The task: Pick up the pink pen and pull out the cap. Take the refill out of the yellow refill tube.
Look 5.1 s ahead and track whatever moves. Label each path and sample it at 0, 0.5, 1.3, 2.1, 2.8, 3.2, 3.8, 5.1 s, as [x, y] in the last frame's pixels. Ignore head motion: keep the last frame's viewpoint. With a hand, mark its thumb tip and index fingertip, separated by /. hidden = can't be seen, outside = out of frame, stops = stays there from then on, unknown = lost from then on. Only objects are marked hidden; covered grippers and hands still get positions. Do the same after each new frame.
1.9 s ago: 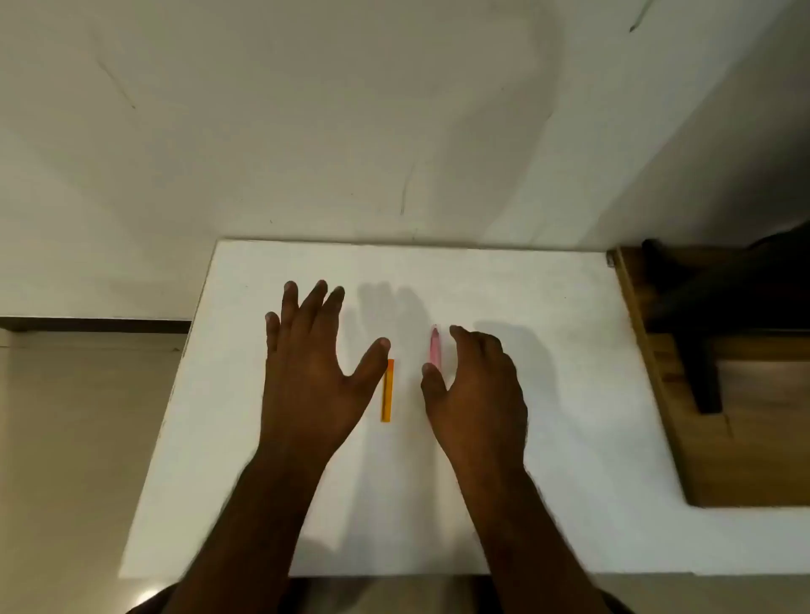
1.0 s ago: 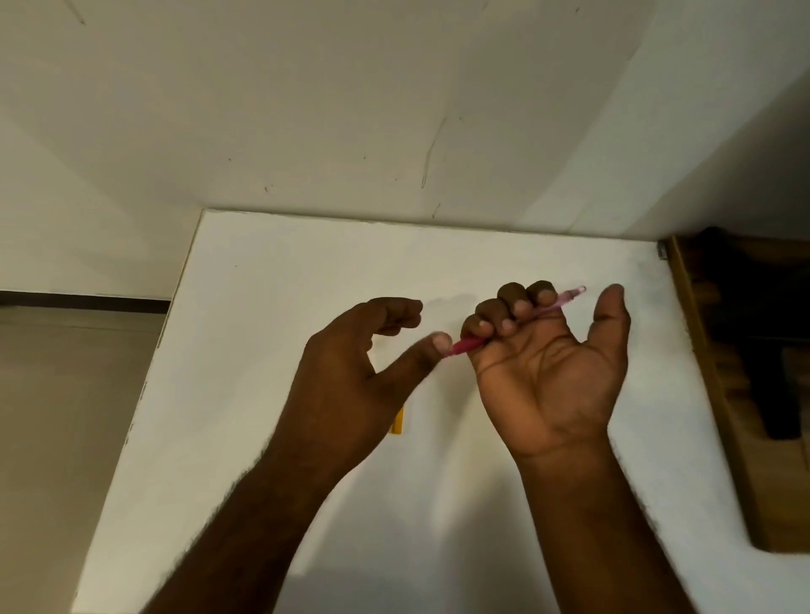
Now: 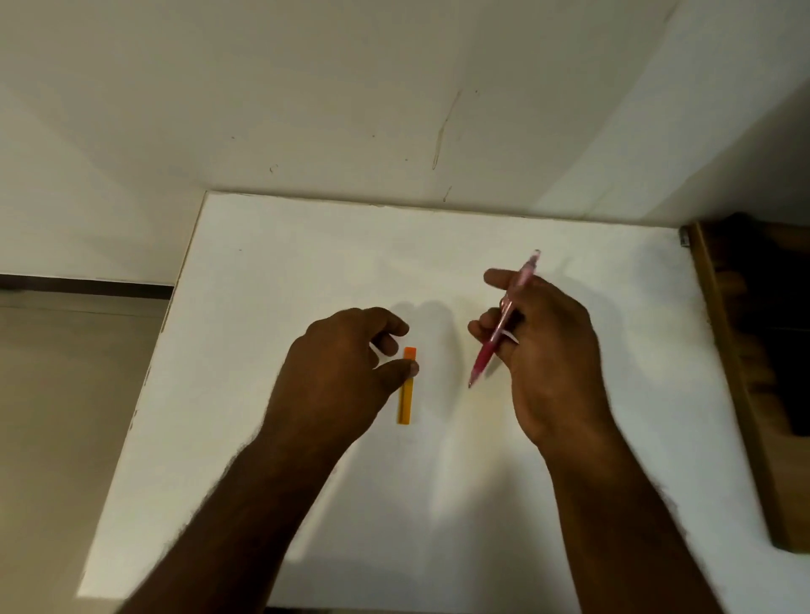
pink mechanical pencil: [502, 322] [459, 371] [449, 367] [439, 371] [445, 375] [445, 387] [438, 378] [450, 383]
yellow refill tube: [408, 389] [408, 389] hidden hidden hidden hidden hidden [404, 358]
small translucent pink pencil cap: [535, 256] [464, 305] [465, 297] [468, 334] hidden hidden [469, 333] [469, 333]
tiny gray eraser plug: hidden hidden hidden [456, 301] [468, 312] [476, 318] [488, 327] [488, 327]
left hand: [418, 363]/[406, 330] [422, 363]/[401, 346] [465, 369]/[449, 369] [459, 371]/[440, 375] [463, 381]/[444, 380] [466, 392]/[444, 389] [458, 381]/[436, 386] [414, 362]/[389, 365]
right hand: [512, 290]/[488, 282] [456, 328]/[463, 326] [472, 292]/[467, 293] [466, 322]/[481, 336] [473, 304]/[466, 310] [501, 295]/[494, 303] [499, 305]/[500, 322] [451, 341]/[466, 364]

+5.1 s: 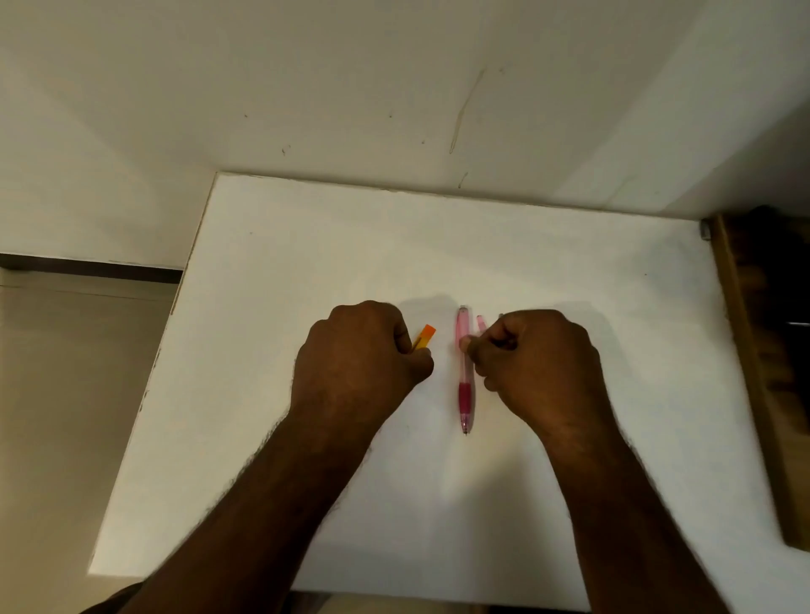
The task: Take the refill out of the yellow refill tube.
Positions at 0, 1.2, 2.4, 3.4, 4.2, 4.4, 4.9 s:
yellow refill tube: [416, 346] [407, 325] [407, 319] [414, 317] [393, 326] stops
small orange tube cap: [428, 332] hidden [425, 354] stops
thin black pencil lead: hidden hidden hidden [449, 308] [484, 284] [476, 290] [466, 284]
left hand: [425, 350]/[399, 353] [428, 327]/[409, 320] [424, 332]/[425, 308] [428, 328]/[429, 306] [412, 315]/[410, 309] [439, 315]/[421, 288] [447, 295]/[441, 299]
right hand: [463, 330]/[477, 354] [431, 337]/[428, 337] [456, 304]/[451, 287] [460, 296]/[476, 286] [519, 272]/[570, 255] [510, 272]/[558, 254] [476, 270]/[505, 256]

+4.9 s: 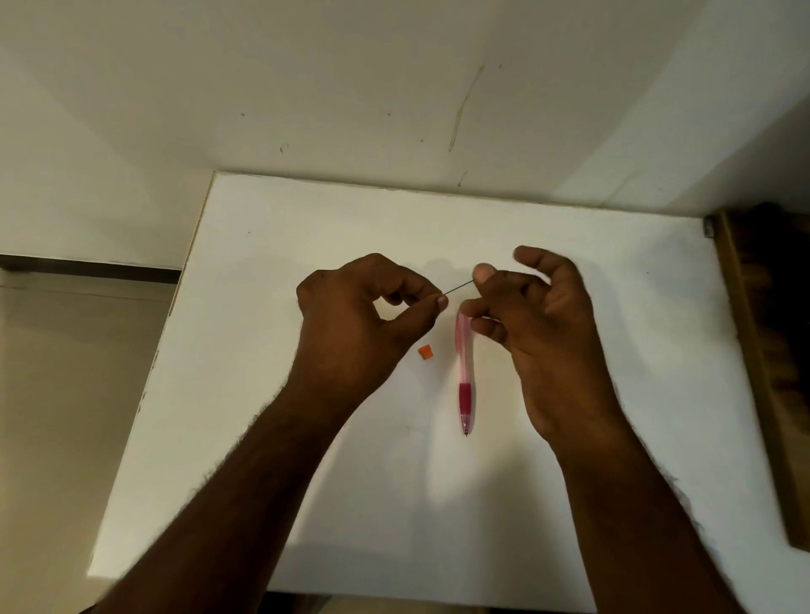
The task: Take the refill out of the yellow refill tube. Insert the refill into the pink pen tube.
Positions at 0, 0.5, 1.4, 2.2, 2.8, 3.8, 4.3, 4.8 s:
pink mechanical pencil: [464, 371] [464, 371] [457, 334] [451, 328] [421, 301] [429, 305] stops
tiny gray eraser plug: [502, 318] [502, 318] [502, 318] [502, 318] [502, 318] [508, 266] [494, 273] [490, 281]
thin black pencil lead: [467, 284] [535, 269] [523, 261] [509, 263] hidden hidden hidden hidden
left hand: [448, 294]/[442, 298] [494, 342]/[449, 353] [463, 346]/[439, 363] [444, 341]/[428, 350] [419, 310]/[419, 305] [425, 318]/[424, 312] [422, 317]/[421, 314] [418, 316]/[420, 317]
right hand: [478, 269]/[507, 254] [546, 262]/[541, 267] [541, 249]/[529, 254] [532, 248]/[519, 261] [590, 237]/[521, 261] [517, 271]/[515, 260] [507, 275]/[501, 265] [504, 283]/[499, 273]

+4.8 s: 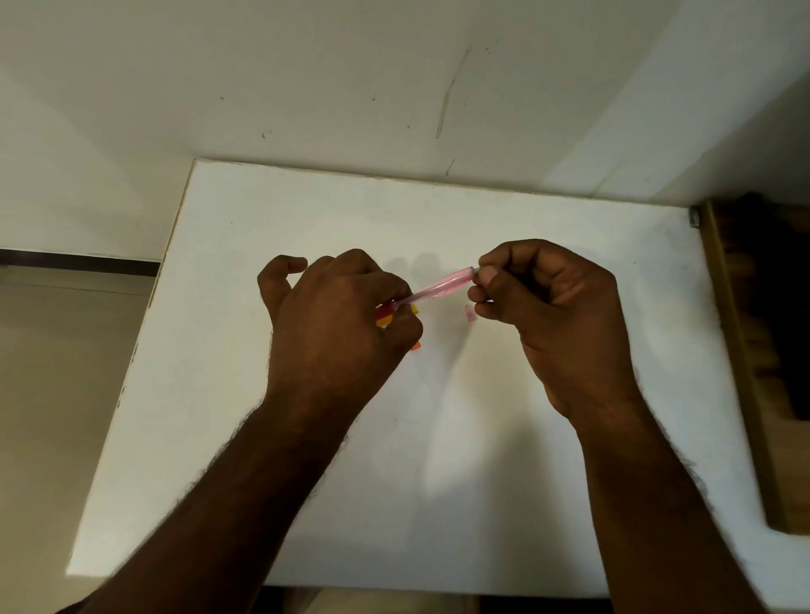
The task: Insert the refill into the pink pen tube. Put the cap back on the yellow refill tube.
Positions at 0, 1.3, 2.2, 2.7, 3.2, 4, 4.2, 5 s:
pink mechanical pencil: [413, 297] [414, 299] [435, 288] [464, 338] stops
yellow refill tube: [387, 319] [387, 319] [387, 319] [387, 319] [387, 319] [415, 309] [416, 308] [410, 290]
small translucent pink pencil cap: [470, 313] [492, 252] [466, 221] [463, 275] stops
small orange tube cap: [416, 346] [416, 346] [416, 346] [416, 346] [413, 340] [452, 292] [449, 290] [449, 266]
left hand: [406, 306]/[408, 306] [410, 308]/[407, 308] [429, 299]/[427, 311] [386, 282]/[390, 285] [388, 288]/[380, 282] [429, 305]/[424, 296] [433, 303]/[427, 294] [434, 280]/[430, 276]
right hand: [492, 272]/[486, 261] [501, 260]/[503, 240] [458, 270]/[465, 239] [464, 299]/[470, 300] [408, 325]/[415, 320] [464, 280]/[465, 271] [458, 279]/[460, 271] [465, 257]/[470, 249]

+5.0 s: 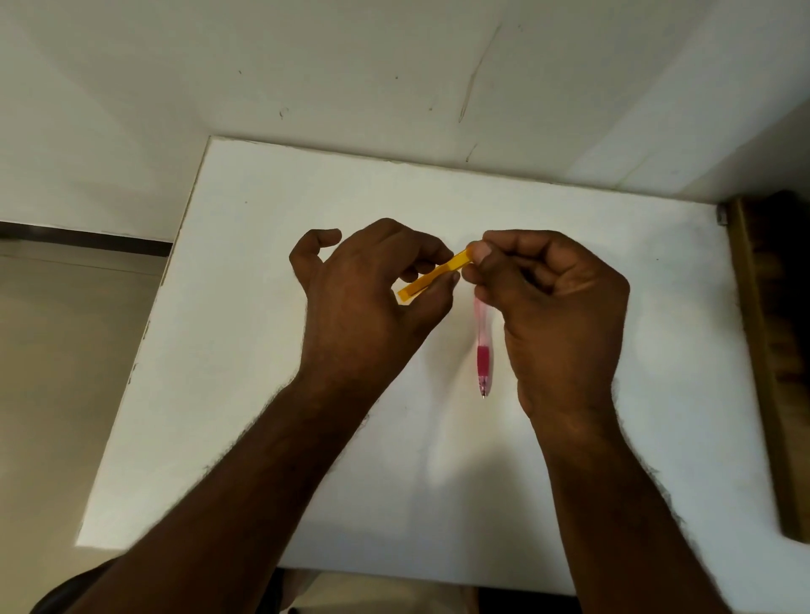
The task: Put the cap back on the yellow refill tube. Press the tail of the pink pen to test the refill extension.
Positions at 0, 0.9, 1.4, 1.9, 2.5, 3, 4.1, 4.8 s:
pink mechanical pencil: [483, 329] [483, 329] [477, 303] [524, 289] [535, 281] [556, 276] [564, 279] [558, 285]
yellow refill tube: [434, 275] [420, 297] [410, 302] [419, 336] stops
small translucent pink pencil cap: [483, 266] [483, 266] [493, 231] [581, 237] [586, 232] [622, 229] [636, 241] [630, 253]
small orange tube cap: [471, 253] [442, 278] [413, 282] [416, 281] stops
left hand: [454, 268]/[450, 263] [429, 292]/[424, 292] [437, 294]/[400, 280] [430, 258]/[397, 236] [435, 267]/[411, 241] [435, 267]/[418, 241] stops
right hand: [487, 245]/[493, 237] [493, 269]/[495, 247] [477, 270]/[473, 264] [577, 228]/[540, 277] [578, 224]/[533, 265] [611, 227]/[564, 262] [633, 229]/[587, 265] [629, 234]/[586, 277]

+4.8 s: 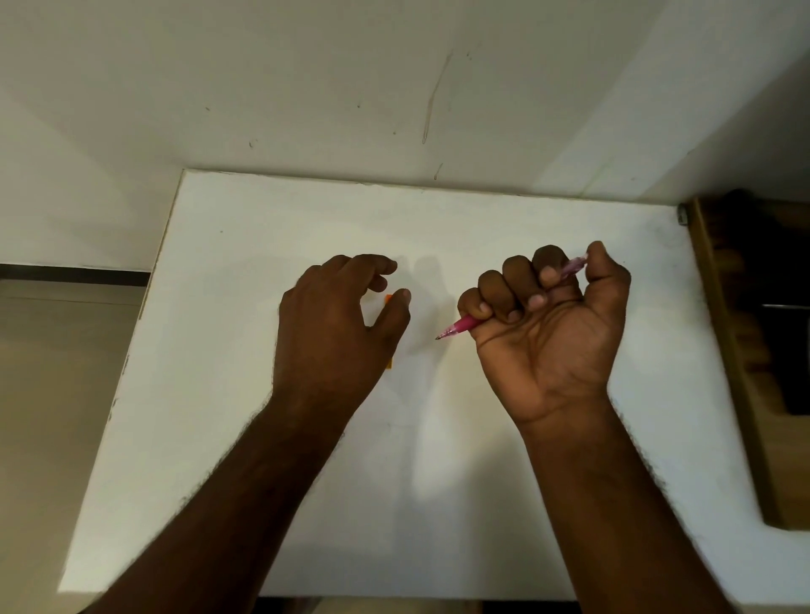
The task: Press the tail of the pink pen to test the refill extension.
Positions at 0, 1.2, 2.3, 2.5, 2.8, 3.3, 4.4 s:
pink mechanical pencil: [513, 299] [516, 299] [525, 303] [526, 303] [526, 303] [490, 279] [439, 346]
small translucent pink pencil cap: [582, 262] [586, 264] [597, 276] [598, 276] [599, 275] [541, 222] [436, 280]
left hand: [405, 287]/[392, 262] [409, 286]/[395, 263] [448, 321]/[405, 270] [448, 319]/[406, 266] [448, 319]/[407, 267] [391, 322]/[393, 302] [397, 318]/[389, 295]
right hand: [582, 244]/[544, 288] [584, 247]/[544, 287] [595, 263]/[567, 292] [596, 264]/[566, 294] [599, 262]/[568, 293] [508, 250]/[503, 248] [426, 296]/[451, 296]

